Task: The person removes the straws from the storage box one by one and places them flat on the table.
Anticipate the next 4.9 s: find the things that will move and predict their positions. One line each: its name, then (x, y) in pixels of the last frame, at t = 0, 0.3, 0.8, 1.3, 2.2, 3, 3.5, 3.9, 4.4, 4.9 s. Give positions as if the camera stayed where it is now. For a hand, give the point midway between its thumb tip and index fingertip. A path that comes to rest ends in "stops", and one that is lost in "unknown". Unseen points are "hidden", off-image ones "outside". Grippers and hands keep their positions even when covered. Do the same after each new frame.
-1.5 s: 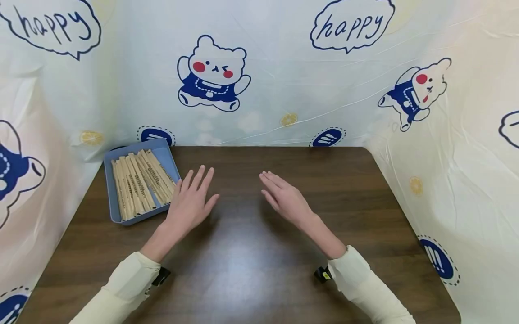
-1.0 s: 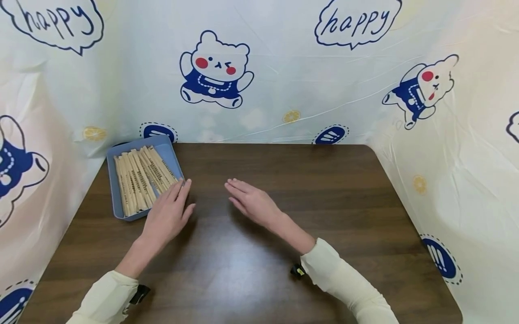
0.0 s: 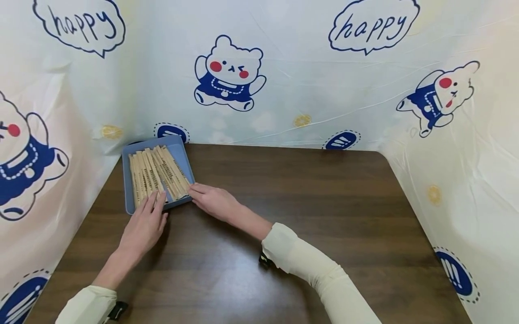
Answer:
blue plastic tray of straws: (159, 174) (159, 174) (159, 175) (158, 173) (158, 174) (162, 174) (170, 174) (175, 175) (186, 176) (198, 177)
left hand: (157, 204) (150, 206) (144, 210) (141, 210) (136, 210) (140, 211) (147, 211) (152, 212) (163, 214) (175, 214)
right hand: (181, 197) (177, 195) (175, 195) (177, 194) (177, 196) (180, 197) (187, 198) (191, 200) (202, 203) (213, 206)

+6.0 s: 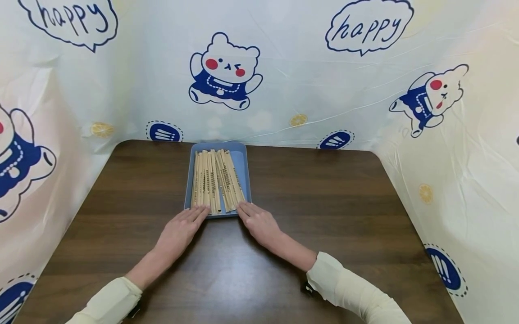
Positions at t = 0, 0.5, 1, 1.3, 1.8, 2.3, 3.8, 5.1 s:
blue plastic tray of straws: (218, 179) (227, 181) (237, 182) (241, 182) (248, 181) (255, 181) (264, 181) (263, 181)
left hand: (194, 216) (202, 217) (213, 217) (217, 216) (224, 216) (232, 216) stops
right hand: (232, 212) (240, 213) (250, 215) (255, 216) (261, 216) (269, 216) (278, 216) (272, 184)

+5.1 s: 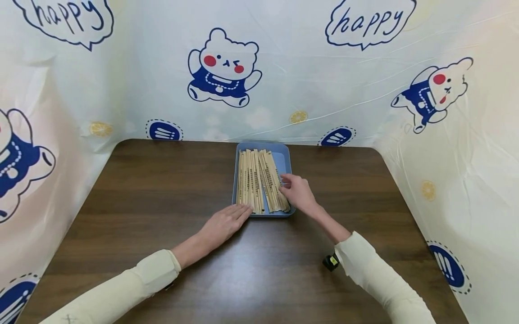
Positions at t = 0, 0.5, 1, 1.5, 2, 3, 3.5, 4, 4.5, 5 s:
paper-wrapped straw: (278, 182) (278, 181) (277, 182) (277, 182) (279, 179) (311, 181) (316, 185) stops
right hand: (272, 182) (274, 185) (275, 184) (274, 184) (279, 181) (309, 184) (313, 189) (313, 190) (310, 184) (286, 171)

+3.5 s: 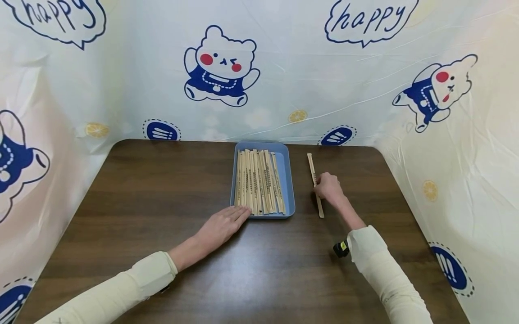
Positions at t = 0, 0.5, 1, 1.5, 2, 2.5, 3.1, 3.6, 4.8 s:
paper-wrapped straw: (278, 183) (278, 183) (278, 183) (278, 183) (278, 183) (278, 183) (277, 182) (275, 182) (308, 177)
right hand: (313, 189) (312, 191) (310, 185) (285, 171) (271, 170) (268, 172) (271, 176) (270, 176) (302, 171)

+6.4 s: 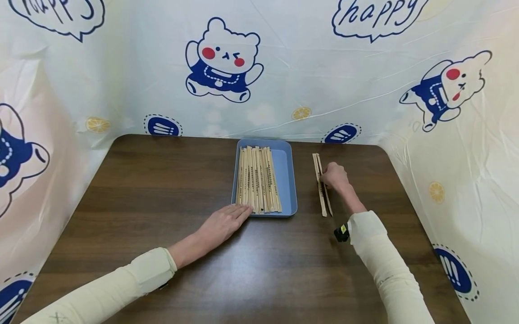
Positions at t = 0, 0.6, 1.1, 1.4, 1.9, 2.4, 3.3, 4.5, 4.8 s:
right hand: (320, 178) (315, 174) (291, 162) (282, 162) (269, 168) (264, 172) (269, 175) (266, 177) (270, 172)

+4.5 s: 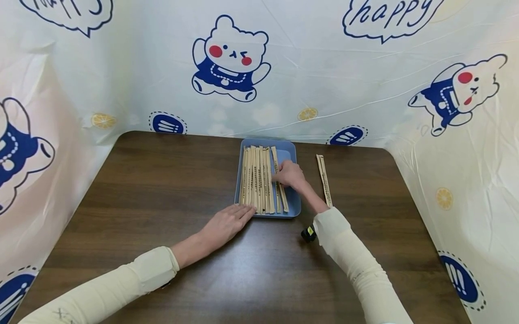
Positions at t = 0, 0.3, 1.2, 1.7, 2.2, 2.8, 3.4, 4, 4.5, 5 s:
paper-wrapped straw: (280, 179) (284, 176) (320, 178) (333, 185) stops
right hand: (270, 177) (274, 173) (311, 174) (324, 179) (323, 182) (322, 183) (323, 180) (298, 169) (276, 170) (268, 175)

